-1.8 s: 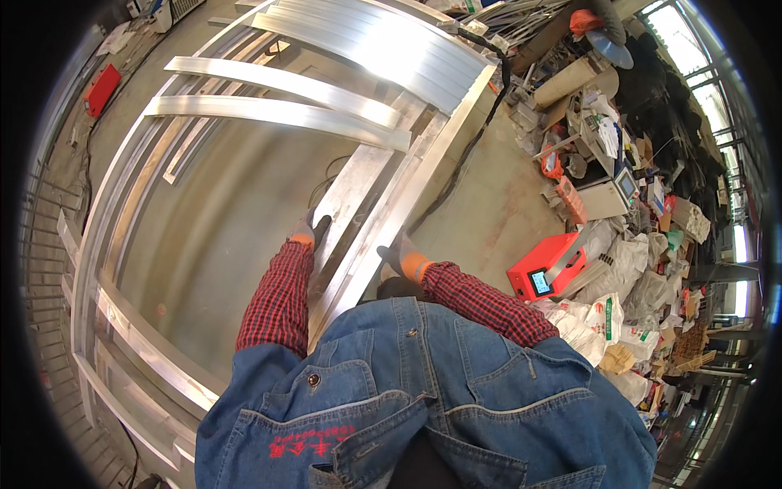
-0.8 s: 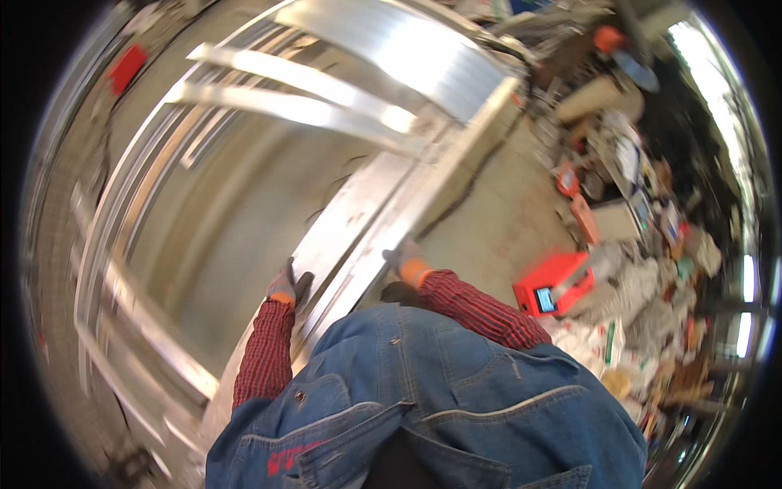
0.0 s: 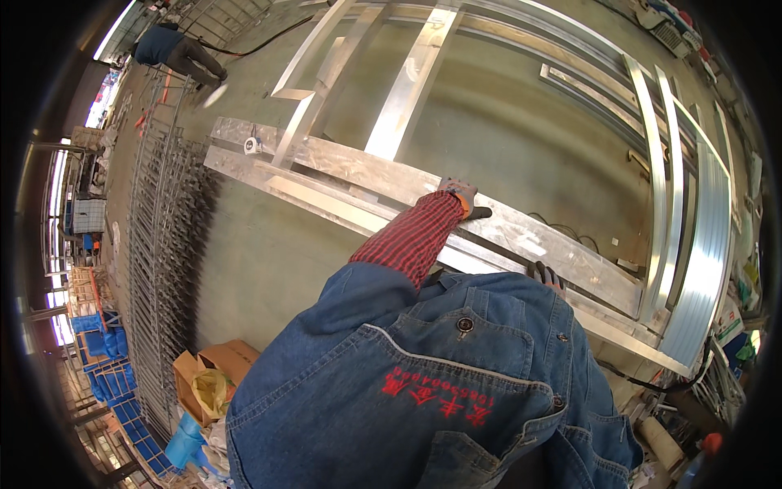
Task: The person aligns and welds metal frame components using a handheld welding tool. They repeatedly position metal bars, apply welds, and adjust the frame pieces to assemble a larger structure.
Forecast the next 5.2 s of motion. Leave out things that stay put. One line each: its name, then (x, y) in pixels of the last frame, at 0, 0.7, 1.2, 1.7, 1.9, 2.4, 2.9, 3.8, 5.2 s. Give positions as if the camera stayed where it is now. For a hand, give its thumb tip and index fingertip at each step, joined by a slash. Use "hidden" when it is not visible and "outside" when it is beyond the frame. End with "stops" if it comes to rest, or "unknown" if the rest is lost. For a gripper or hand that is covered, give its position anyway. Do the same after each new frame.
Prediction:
long narrow aluminum bar: (470, 248) (470, 248) (470, 248) (481, 254) (482, 254) (488, 247) (485, 247) (507, 265) (510, 263)
left hand: (490, 212)/(471, 191) (491, 214)/(473, 191) (492, 214)/(473, 196) (459, 239)/(452, 229) (450, 245)/(444, 238) (451, 227)/(447, 222) (440, 232)/(436, 228) (468, 246)/(462, 240) (484, 246)/(483, 242)
right hand: (523, 292)/(531, 269) (526, 293)/(532, 270) (531, 293)/(536, 269) (535, 283)/(539, 274) (535, 280)/(538, 272) (539, 266)/(543, 267) (529, 263)/(535, 263) (547, 279)/(553, 280) (569, 284)/(573, 282)

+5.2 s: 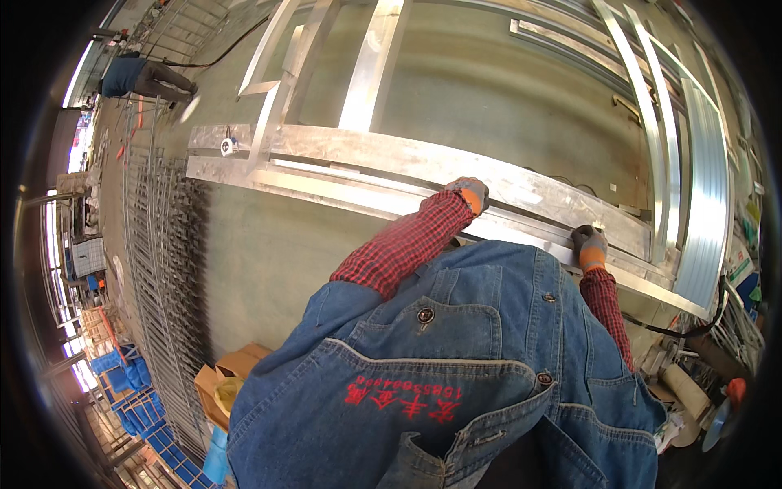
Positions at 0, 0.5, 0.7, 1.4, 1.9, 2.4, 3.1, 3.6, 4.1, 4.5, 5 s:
flat aluminum slat: (666, 116) (666, 116) (666, 116) (666, 116) (666, 116) (666, 116) (677, 156) (690, 181) (712, 191) (711, 197) (700, 190)
left hand: (478, 204)/(476, 201) (464, 204)/(462, 197) (466, 203)/(461, 196) (458, 201)/(450, 196) (566, 253)/(563, 235) (571, 244)/(561, 218) (561, 244)/(559, 219) (562, 242)/(562, 216) (676, 255)/(658, 226) (677, 252)/(657, 219) (673, 250)/(656, 217)
right hand: (572, 233)/(576, 230) (572, 232)/(577, 232) (576, 231)/(579, 231) (603, 264)/(612, 265) (642, 275)/(648, 272) (645, 247)/(665, 243) (640, 220)/(650, 221) (675, 224)/(667, 220) (663, 275)/(663, 279) (663, 279)/(661, 278) (664, 287)/(658, 283)

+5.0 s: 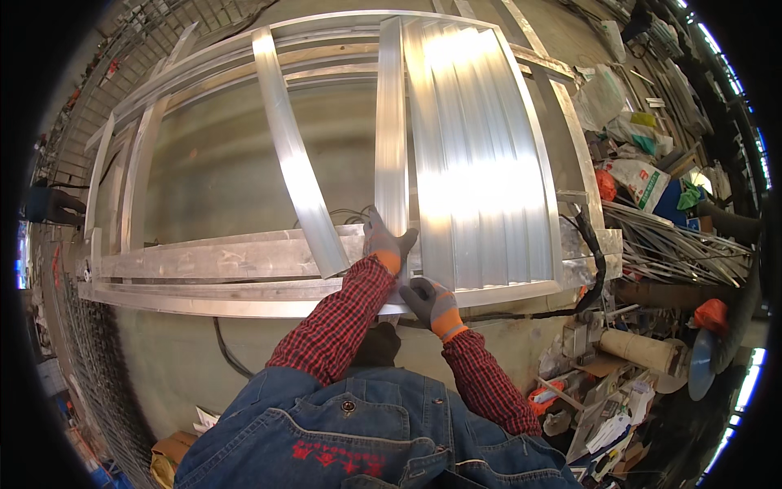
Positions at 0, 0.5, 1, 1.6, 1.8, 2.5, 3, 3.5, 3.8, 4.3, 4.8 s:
flat aluminum slat: (391, 134) (392, 137) (393, 158) (397, 171) (398, 172) stops
left hand: (414, 234)/(368, 209) (416, 229)/(368, 204) (417, 219)/(365, 200) (416, 218)/(375, 199) (416, 220)/(379, 204) (419, 224)/(384, 211) (419, 225)/(386, 208) (421, 228)/(380, 205) (417, 225)/(387, 214) (421, 223)/(382, 200) (416, 227)/(372, 200)
right hand: (402, 290)/(409, 286) (403, 286)/(409, 283) (450, 281)/(450, 278) (434, 308)/(447, 306) (433, 307)/(447, 305) (432, 313)/(445, 312) (432, 313)/(445, 312) (432, 316)/(444, 309) (432, 312)/(445, 310) (432, 307)/(444, 308) (584, 227)/(595, 220)

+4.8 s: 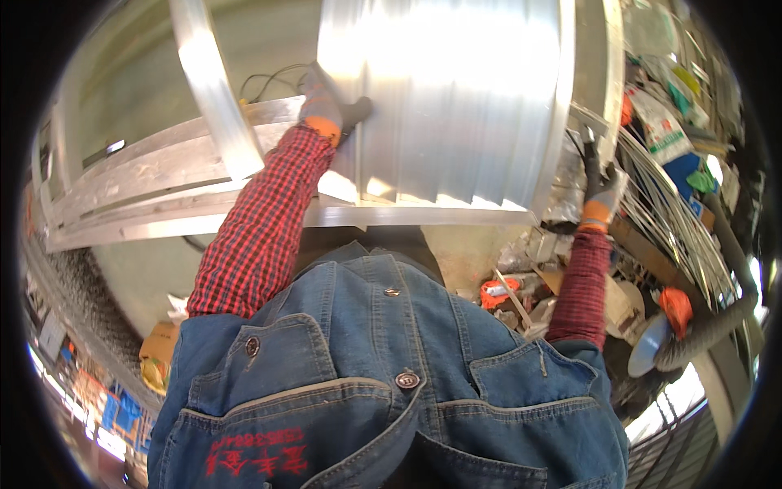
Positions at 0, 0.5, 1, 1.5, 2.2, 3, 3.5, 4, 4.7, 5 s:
flat aluminum slat: (342, 43) (343, 48) (341, 50) (337, 55) (340, 62) (350, 64) (343, 66) (337, 69) (342, 70) (349, 69)
handheld welding gun: (591, 159) (590, 129) (638, 147) (446, 167) (364, 159) (369, 162) (370, 162) (379, 159) (391, 157) (398, 157)
left hand: (365, 105)/(311, 67) (365, 105)/(318, 69) (365, 104)/(320, 70) (381, 103)/(320, 65) (373, 102)/(325, 66) (377, 105)/(345, 82) (381, 103)/(331, 74) (376, 105)/(315, 71) (379, 104)/(326, 78) (381, 102)/(332, 82)
right hand: (590, 158)/(606, 156) (583, 132)/(583, 133) (628, 167)/(622, 169) (471, 201)/(449, 174) (383, 187)/(366, 169) (384, 195)/(372, 173) (389, 195)/(373, 171) (398, 194)/(372, 170) (412, 196)/(387, 166) (420, 195)/(396, 168)

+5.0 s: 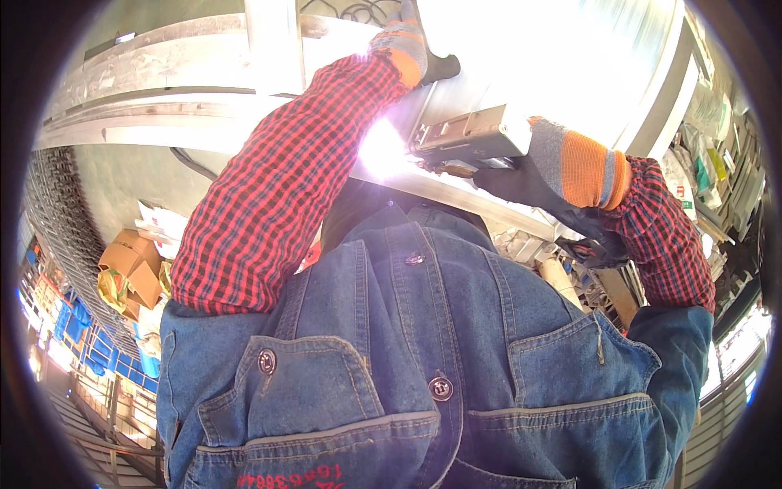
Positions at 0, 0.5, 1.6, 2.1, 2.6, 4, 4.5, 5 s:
flat aluminum slat: (447, 18) (457, 23) outside stops
flat aluminum slat: (272, 18) (272, 18) hidden outside outside outside outside outside
handheld welding gun: (472, 134) (485, 146) (445, 253) (439, 264) (447, 259) (453, 247) (448, 221) (451, 204)
left hand: (451, 64)/(404, 22) (454, 63)/(406, 8) (314, 1)/outside (278, 22)/(323, 29) (359, 52)/(336, 24) (376, 48)/(333, 3) (376, 48)/(340, 8) (374, 54)/(335, 15)
right hand: (481, 184)/(461, 143) (488, 190)/(465, 155) (416, 272)/(448, 252) (410, 280)/(441, 261) (418, 278)/(445, 259) (427, 267)/(453, 246) (428, 243)/(442, 219) (432, 229)/(441, 205)

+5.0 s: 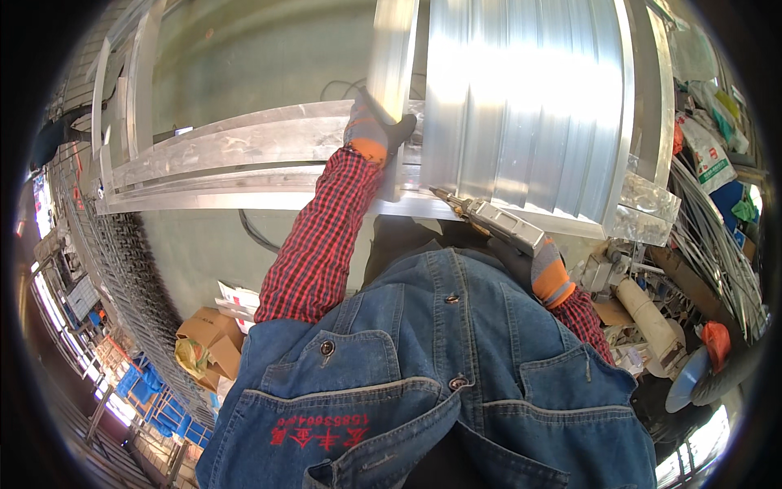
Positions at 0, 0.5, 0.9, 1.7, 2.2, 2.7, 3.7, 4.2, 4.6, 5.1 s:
flat aluminum slat: (392, 51) (398, 59) (399, 58) (402, 67) (403, 64) (404, 65) (405, 66) (411, 64) (415, 61) (415, 23)
handheld welding gun: (503, 224) (510, 226) (510, 227) (513, 232) (513, 228) (517, 222) (518, 220) (533, 190) (558, 147) (606, 81)
left hand: (412, 120)/(375, 96) (419, 120)/(377, 99) (419, 114)/(374, 96) (423, 114)/(385, 91) (423, 117)/(383, 100) (427, 122)/(380, 95) (430, 121)/(389, 98) (437, 125)/(401, 94) (442, 125)/(388, 92) (437, 121)/(381, 84)
right hand: (493, 247)/(496, 227) (499, 249)/(502, 230) (498, 251)/(503, 229) (498, 254)/(501, 233) (501, 251)/(502, 229) (505, 246)/(504, 225) (507, 244)/(505, 226) (531, 219)/(520, 193) (561, 189)/(551, 166) (586, 107)/(610, 98)

